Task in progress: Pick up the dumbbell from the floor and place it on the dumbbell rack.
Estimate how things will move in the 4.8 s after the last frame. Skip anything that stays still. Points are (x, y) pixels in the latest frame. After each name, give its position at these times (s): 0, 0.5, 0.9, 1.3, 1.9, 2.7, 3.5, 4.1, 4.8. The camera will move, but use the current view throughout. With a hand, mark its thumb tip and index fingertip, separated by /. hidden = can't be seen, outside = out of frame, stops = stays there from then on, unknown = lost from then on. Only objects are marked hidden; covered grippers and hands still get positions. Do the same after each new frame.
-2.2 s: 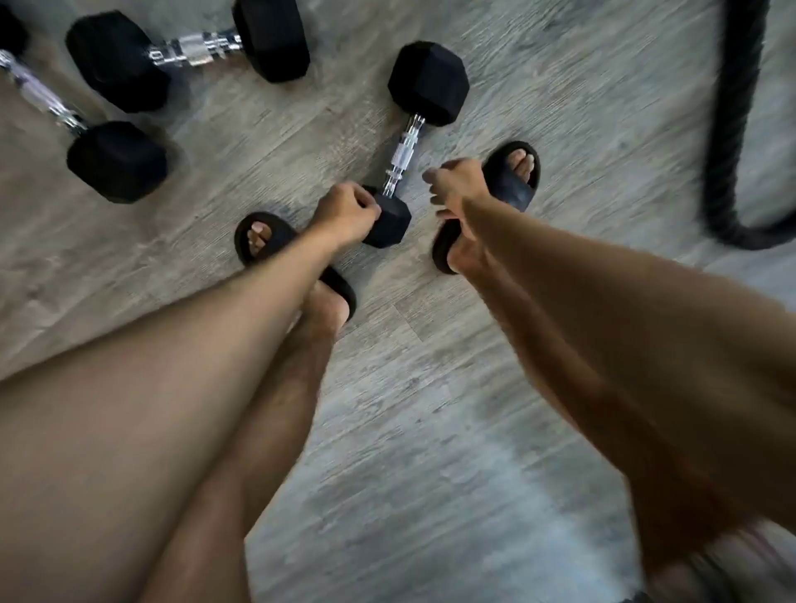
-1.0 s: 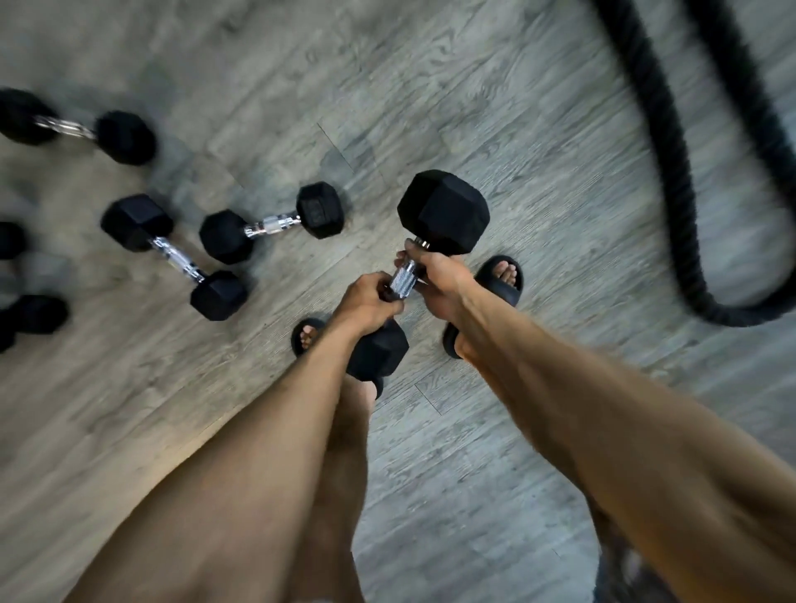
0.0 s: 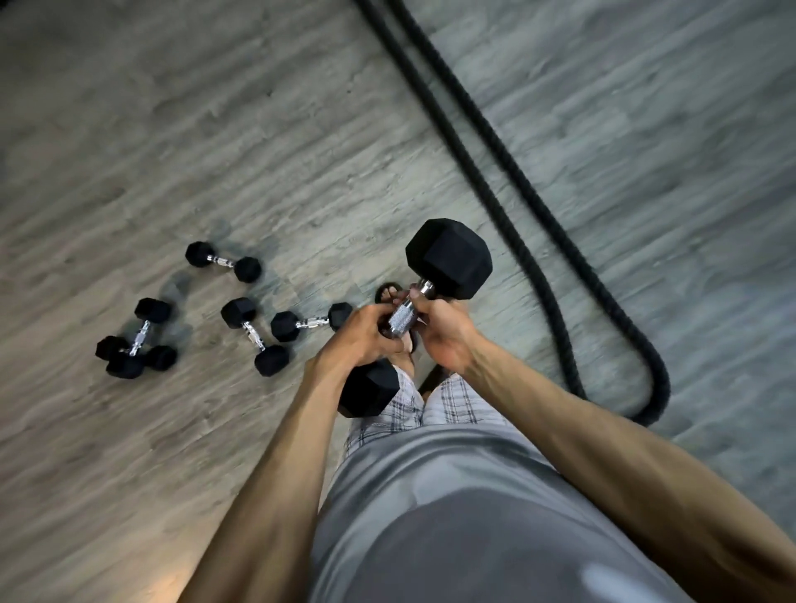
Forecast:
large black hex dumbbell: (405, 315) (349, 86) outside outside outside outside outside outside outside
left hand: (398, 345)/(407, 325) (343, 126)/(349, 104) outside outside outside outside outside outside outside
right hand: (410, 295)/(410, 290) (351, 51)/(347, 46) outside outside outside outside outside outside outside

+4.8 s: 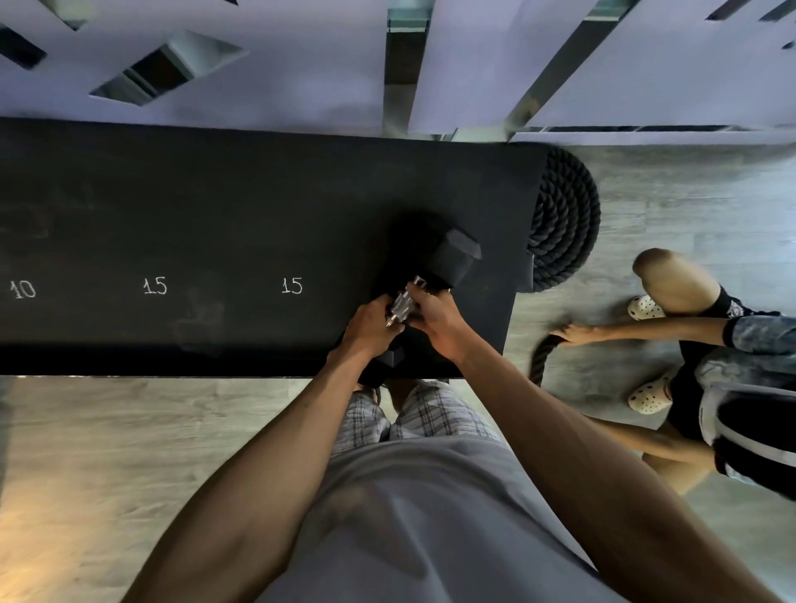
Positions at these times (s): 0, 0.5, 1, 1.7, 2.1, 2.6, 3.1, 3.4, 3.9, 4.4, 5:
left hand: (403, 328)/(397, 311) (287, 398)/(286, 393) outside/(201, 593) outside outside outside outside outside outside outside outside
right hand: (408, 286)/(403, 287) (368, 370)/(378, 349) (210, 570)/(223, 552) outside outside outside outside outside outside outside outside

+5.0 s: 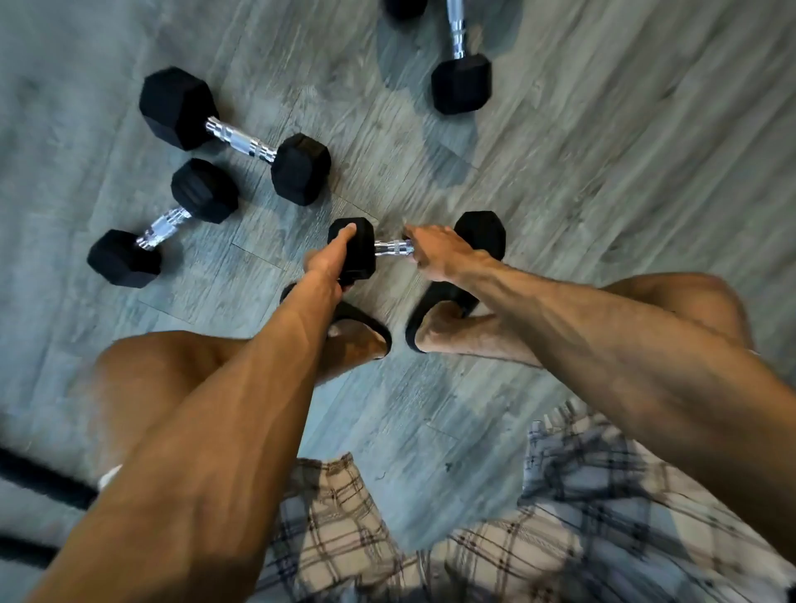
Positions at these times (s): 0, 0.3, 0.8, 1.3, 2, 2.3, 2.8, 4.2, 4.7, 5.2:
small black hex dumbbell: (413, 246) (493, 278) outside outside outside outside outside outside outside outside
left hand: (357, 225)/(342, 248) (430, 225)/(388, 249) unknown
right hand: (417, 255)/(411, 251) (510, 301)/(499, 295) outside outside outside outside outside outside outside outside

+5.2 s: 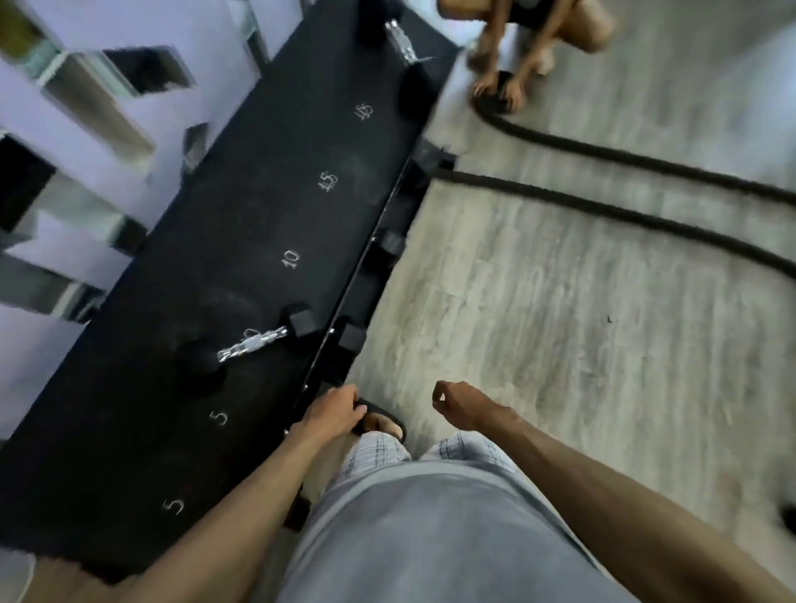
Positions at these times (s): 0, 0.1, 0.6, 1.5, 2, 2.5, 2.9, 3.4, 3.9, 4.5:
left hand: (365, 405)/(356, 401) (401, 415)/(393, 409) (562, 447)/(555, 440) outside outside outside outside outside outside outside
right hand: (437, 399)/(441, 399) (477, 424)/(477, 424) (634, 551)/(623, 545) outside outside outside outside outside outside outside

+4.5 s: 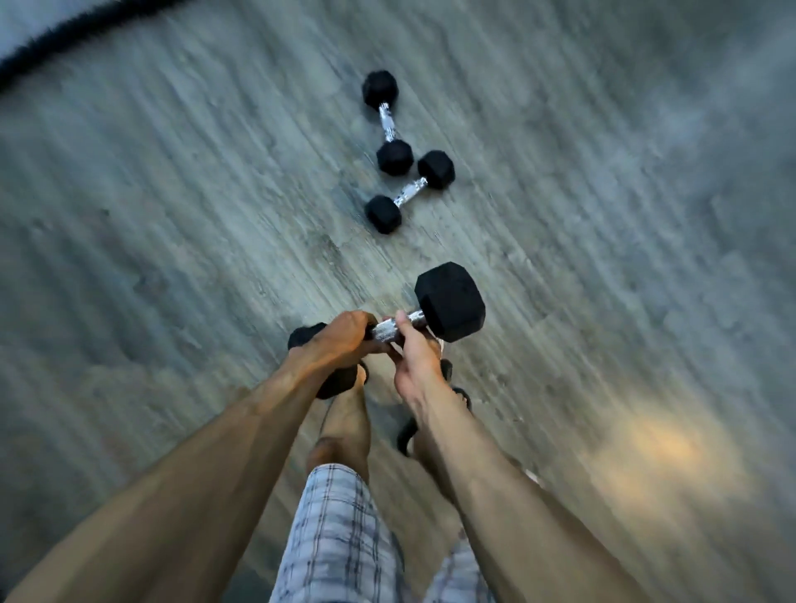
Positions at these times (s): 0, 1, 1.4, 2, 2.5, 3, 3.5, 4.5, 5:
medium black hex dumbbell: (388, 329) outside outside outside outside outside outside outside outside
left hand: (385, 349)/(371, 342) outside/(3, 432) outside outside outside outside outside outside outside
right hand: (391, 316)/(388, 319) outside outside outside outside outside outside outside outside

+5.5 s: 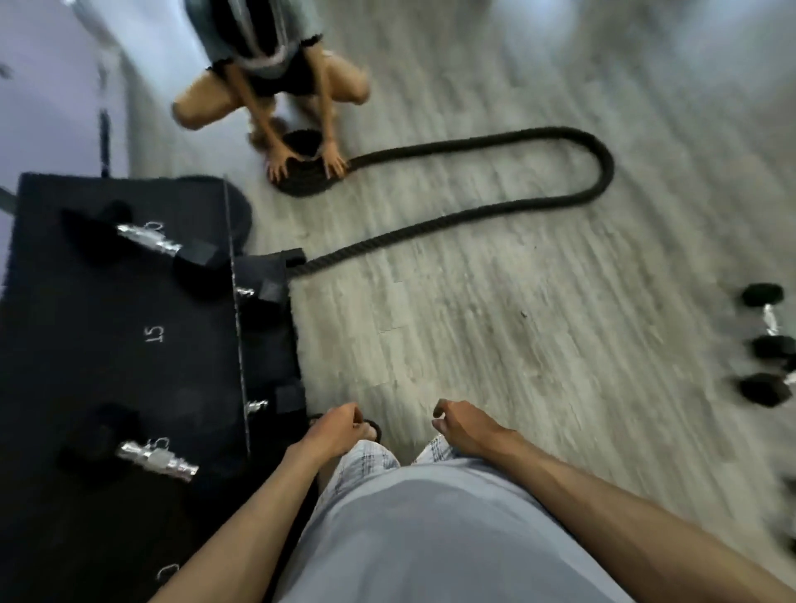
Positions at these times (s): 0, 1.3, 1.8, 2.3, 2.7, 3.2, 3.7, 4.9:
left hand: (371, 427)/(361, 426) (721, 383)/(711, 378) outside outside outside outside outside outside
right hand: (435, 417)/(438, 415) outside/(781, 510) outside outside outside outside outside outside

